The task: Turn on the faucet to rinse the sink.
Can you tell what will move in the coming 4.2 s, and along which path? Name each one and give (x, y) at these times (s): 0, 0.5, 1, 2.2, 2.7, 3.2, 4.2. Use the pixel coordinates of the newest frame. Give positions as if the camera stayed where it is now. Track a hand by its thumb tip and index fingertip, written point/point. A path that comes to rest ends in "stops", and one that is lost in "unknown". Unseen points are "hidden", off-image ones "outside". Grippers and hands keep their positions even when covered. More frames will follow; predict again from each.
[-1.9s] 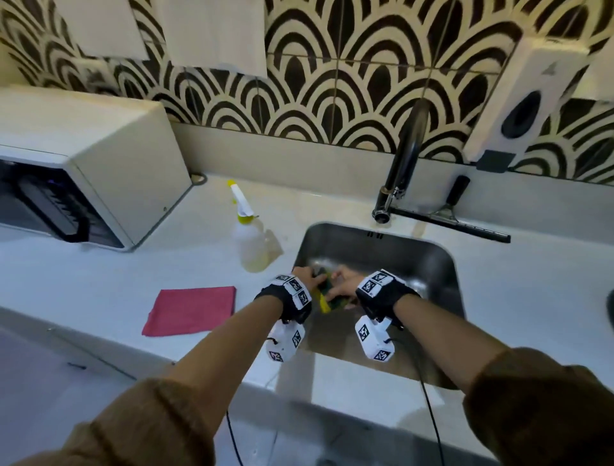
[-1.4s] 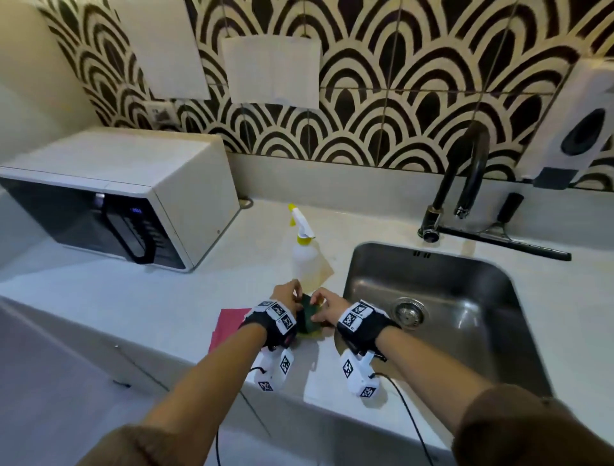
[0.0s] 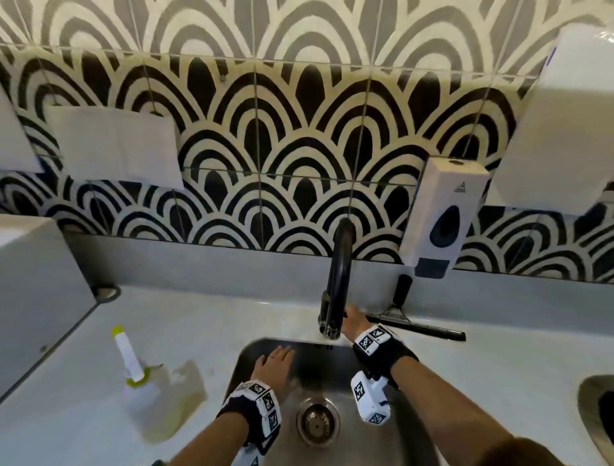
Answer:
left hand: (296, 375)/(294, 343) (295, 374)/(292, 344) (289, 380)/(287, 352) (262, 435)/(260, 423) (229, 414)/(228, 377) (207, 404)/(214, 385) (204, 410)/(215, 388)

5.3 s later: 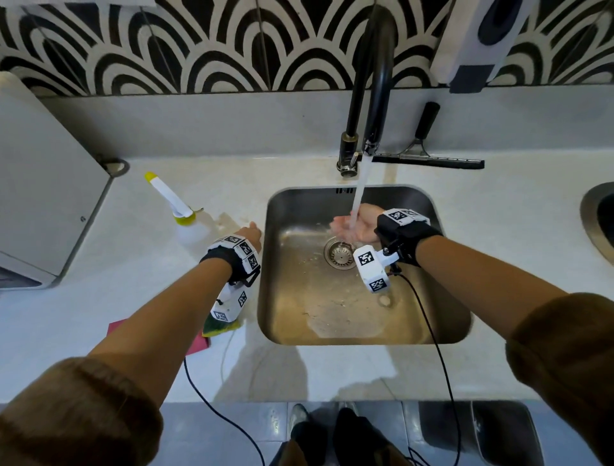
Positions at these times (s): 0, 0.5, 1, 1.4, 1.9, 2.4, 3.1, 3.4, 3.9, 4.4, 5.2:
left hand: (250, 240)/(250, 222) (251, 240)/(250, 237) (263, 220)/(263, 214) (260, 222)/(258, 217) (262, 220)/(258, 216) (264, 222)/(260, 218) (265, 224)/(262, 224) (270, 225)/(267, 231) (274, 230)/(270, 228) (281, 223)/(275, 221) (283, 235)/(277, 212)
right hand: (352, 213)/(335, 223) (358, 226)/(340, 234) unknown

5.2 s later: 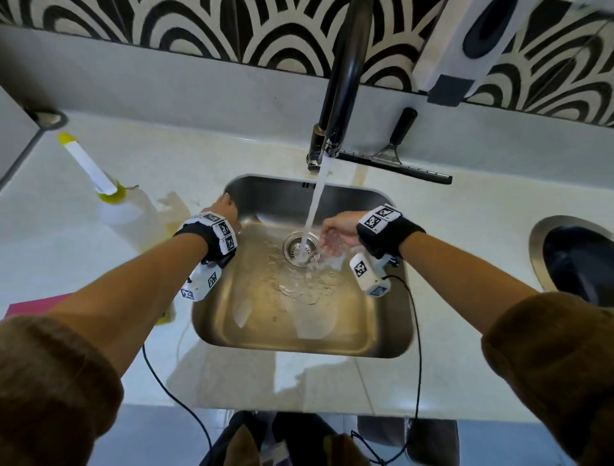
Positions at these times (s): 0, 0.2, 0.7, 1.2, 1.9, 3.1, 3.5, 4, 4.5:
left hand: (238, 225)/(235, 198) (238, 223)/(232, 200) (240, 224)/(233, 194) (236, 225)/(232, 197) (274, 230)/(269, 235) (362, 220)/(357, 224) (333, 250)/(340, 257) (305, 230)/(318, 240) (302, 261)/(305, 278)
right hand: (322, 232)/(321, 242) (365, 249)/(367, 268) (326, 233)/(318, 247) (323, 216)/(314, 218) (385, 251)/(386, 231) (401, 272)/(420, 247) stops

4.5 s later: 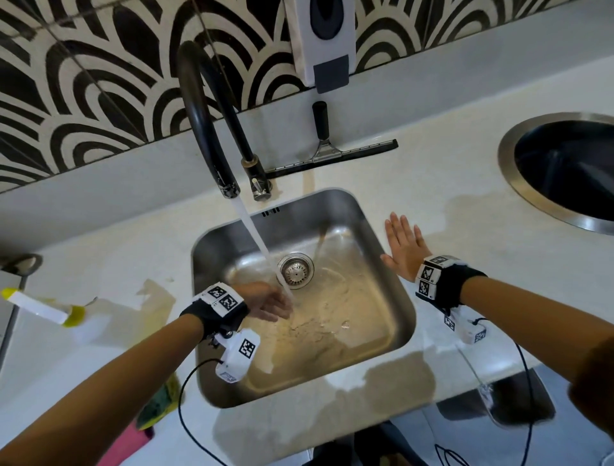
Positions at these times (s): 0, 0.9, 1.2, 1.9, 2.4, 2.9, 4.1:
left hand: (282, 290)/(290, 304) (262, 270)/(277, 283) (263, 264)/(284, 274) (265, 266)/(285, 279) (279, 260)/(283, 266) (257, 273)/(279, 287) (257, 236)/(270, 233)

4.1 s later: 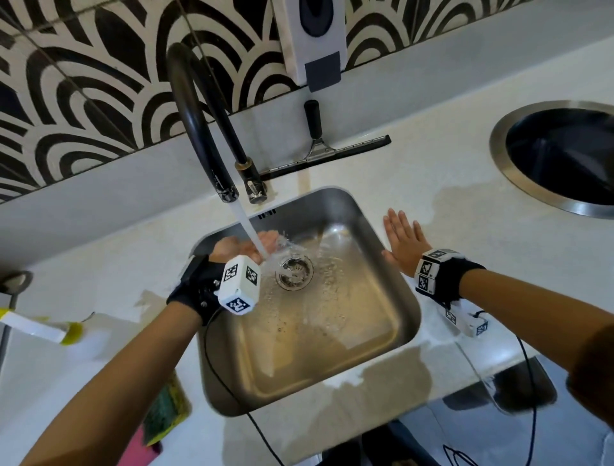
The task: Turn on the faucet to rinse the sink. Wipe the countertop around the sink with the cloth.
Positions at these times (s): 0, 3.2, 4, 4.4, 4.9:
pink-red folded cloth: (138, 451) (138, 451) (138, 451) (138, 451) (147, 415)
left hand: (257, 240)/(269, 236) (214, 296)/(178, 278) (224, 349)/(222, 341) (144, 405)/(140, 382) outside/(72, 437)
right hand: (383, 251)/(388, 218) (253, 178)/(258, 169) (279, 323)/(273, 325) (196, 377)/(189, 383) (117, 424)/(107, 414)

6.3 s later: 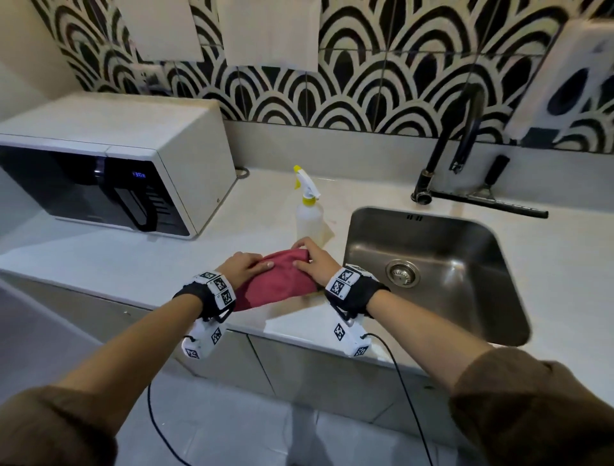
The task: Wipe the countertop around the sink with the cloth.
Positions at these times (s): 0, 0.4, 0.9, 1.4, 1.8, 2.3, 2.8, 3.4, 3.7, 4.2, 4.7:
pink-red folded cloth: (276, 279) (323, 322) (328, 325) (336, 327) (362, 330) (415, 340) (417, 342) (478, 354) (527, 364) (580, 374) (568, 365)
left hand: (273, 263)/(261, 276) (326, 320)/(315, 310) (287, 292)/(283, 284) (289, 309)/(288, 288) (290, 309)/(289, 289) (302, 316)/(295, 295) (364, 332)/(364, 308) (364, 331)/(362, 308) (361, 332)/(361, 308) (410, 336)/(398, 312) (519, 355)/(505, 327)
right hand: (295, 264)/(293, 249) (348, 326)/(343, 318) (325, 335)/(324, 301) (316, 341)/(308, 316) (345, 344)/(337, 320) (401, 352)/(390, 328) (397, 350)/(383, 323) (461, 361)/(443, 331) (507, 371)/(490, 339) (559, 378)/(550, 342) (548, 367)/(559, 340)

